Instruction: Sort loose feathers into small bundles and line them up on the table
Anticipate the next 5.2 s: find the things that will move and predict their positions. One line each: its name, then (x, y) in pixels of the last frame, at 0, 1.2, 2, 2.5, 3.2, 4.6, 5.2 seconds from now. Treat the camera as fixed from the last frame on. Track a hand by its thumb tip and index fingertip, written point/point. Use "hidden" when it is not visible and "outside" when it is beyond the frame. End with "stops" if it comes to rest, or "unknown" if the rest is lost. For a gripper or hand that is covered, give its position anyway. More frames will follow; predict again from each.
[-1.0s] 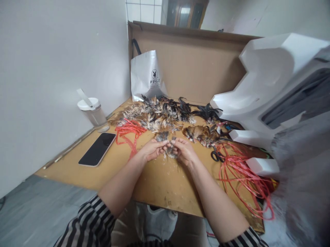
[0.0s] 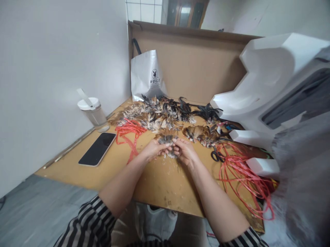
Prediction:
brown and grey feather bundle: (166, 137) (165, 137) (169, 143) (168, 144) (173, 142) (169, 140) (169, 140)
left hand: (171, 145)/(171, 146) (170, 145)/(170, 147) (170, 152)/(169, 155) (165, 153)/(168, 155) (171, 148)/(172, 150) (170, 145)/(170, 149) (171, 147)/(169, 151)
right hand: (174, 140)/(177, 144) (172, 140)/(173, 143) (168, 149)/(168, 149) (167, 148)/(169, 149) (172, 144)/(171, 143) (176, 146)/(175, 148) (176, 144)/(175, 144)

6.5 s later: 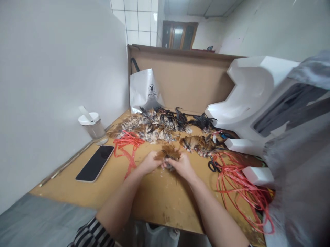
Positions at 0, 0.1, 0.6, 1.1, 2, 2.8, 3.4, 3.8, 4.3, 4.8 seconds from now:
brown and grey feather bundle: (168, 155) (169, 154) (171, 153) (147, 135) (134, 151) (157, 159) (159, 155) (160, 158) (164, 167) (168, 167)
left hand: (169, 160)/(166, 165) (169, 161)/(167, 165) (169, 160)/(166, 165) (150, 146)/(151, 148) (138, 160)/(139, 161) (156, 169)/(161, 167) (159, 162)/(159, 164) (161, 164)/(159, 168) (167, 181)/(163, 185) (170, 176)/(167, 181)

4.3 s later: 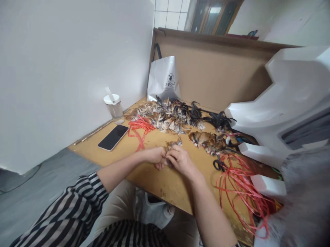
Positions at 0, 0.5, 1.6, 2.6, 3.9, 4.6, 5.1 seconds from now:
brown and grey feather bundle: (169, 152) (172, 153) (173, 152) (170, 148) (161, 153) stops
left hand: (169, 165)/(165, 167) (172, 160)/(169, 164) (167, 159)/(166, 163) (167, 157)/(167, 158) (159, 165)/(162, 166) (160, 164)/(160, 163) (161, 161)/(158, 163)
right hand: (168, 155)/(167, 158) (173, 152)/(172, 154) (170, 153)/(171, 156) (168, 153)/(169, 154) (161, 159)/(161, 159) (161, 161)/(161, 164) (163, 161)/(160, 159)

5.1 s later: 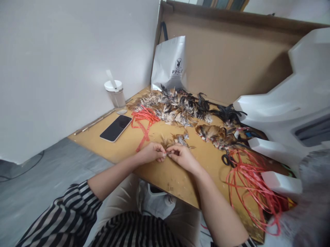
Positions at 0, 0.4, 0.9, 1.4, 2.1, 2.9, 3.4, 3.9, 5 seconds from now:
brown and grey feather bundle: (166, 146) (166, 146) (167, 148) (166, 155) (166, 152) (165, 154) (164, 154) (164, 155) (178, 133)
left hand: (168, 155)/(165, 156) (167, 155)/(164, 153) (166, 159)/(166, 157) (162, 157)/(165, 158) (163, 157)/(164, 158) (159, 158)/(161, 160) (156, 159)/(158, 162) (157, 159)/(160, 158) (170, 142)/(176, 145)
right hand: (170, 154)/(167, 152) (169, 156)/(168, 157) (168, 155)/(164, 156) (166, 157)/(164, 159) (165, 157)/(164, 158) (169, 159)/(167, 159) (170, 159)/(168, 160) (169, 159)/(167, 160) (181, 142)/(179, 141)

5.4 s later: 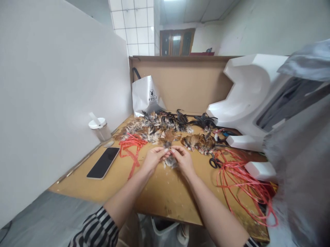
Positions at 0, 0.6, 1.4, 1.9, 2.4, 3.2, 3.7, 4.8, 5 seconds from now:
brown and grey feather bundle: (168, 141) (173, 144) (171, 147) (171, 146) (172, 146) (172, 145) (201, 142) stops
right hand: (173, 150)/(172, 148) (172, 151)/(175, 152) (171, 152)/(172, 153) (171, 151)/(173, 153) (171, 152)/(170, 154) (173, 150)/(174, 152) (202, 140)/(207, 145) (198, 145)/(202, 149) (201, 143)/(208, 148)

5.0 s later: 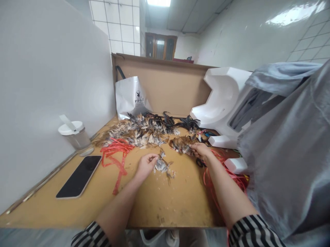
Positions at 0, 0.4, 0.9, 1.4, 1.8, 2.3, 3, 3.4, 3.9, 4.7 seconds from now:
left hand: (158, 159)/(159, 157) (159, 159)/(160, 159) (159, 160)/(160, 160) (159, 159)/(160, 159) (156, 156)/(156, 155) (152, 153)/(153, 153) (155, 154)/(156, 155) (158, 156)/(158, 156) (158, 156)/(157, 156) (154, 153)/(153, 155)
right hand: (189, 145)/(194, 149) (186, 145)/(191, 147) (190, 137)/(190, 135) (194, 133)/(192, 131) (183, 143)/(182, 143) (168, 154)/(168, 157) (166, 148)/(167, 151) (164, 151)/(164, 153) (160, 151)/(159, 153) (167, 153)/(168, 155)

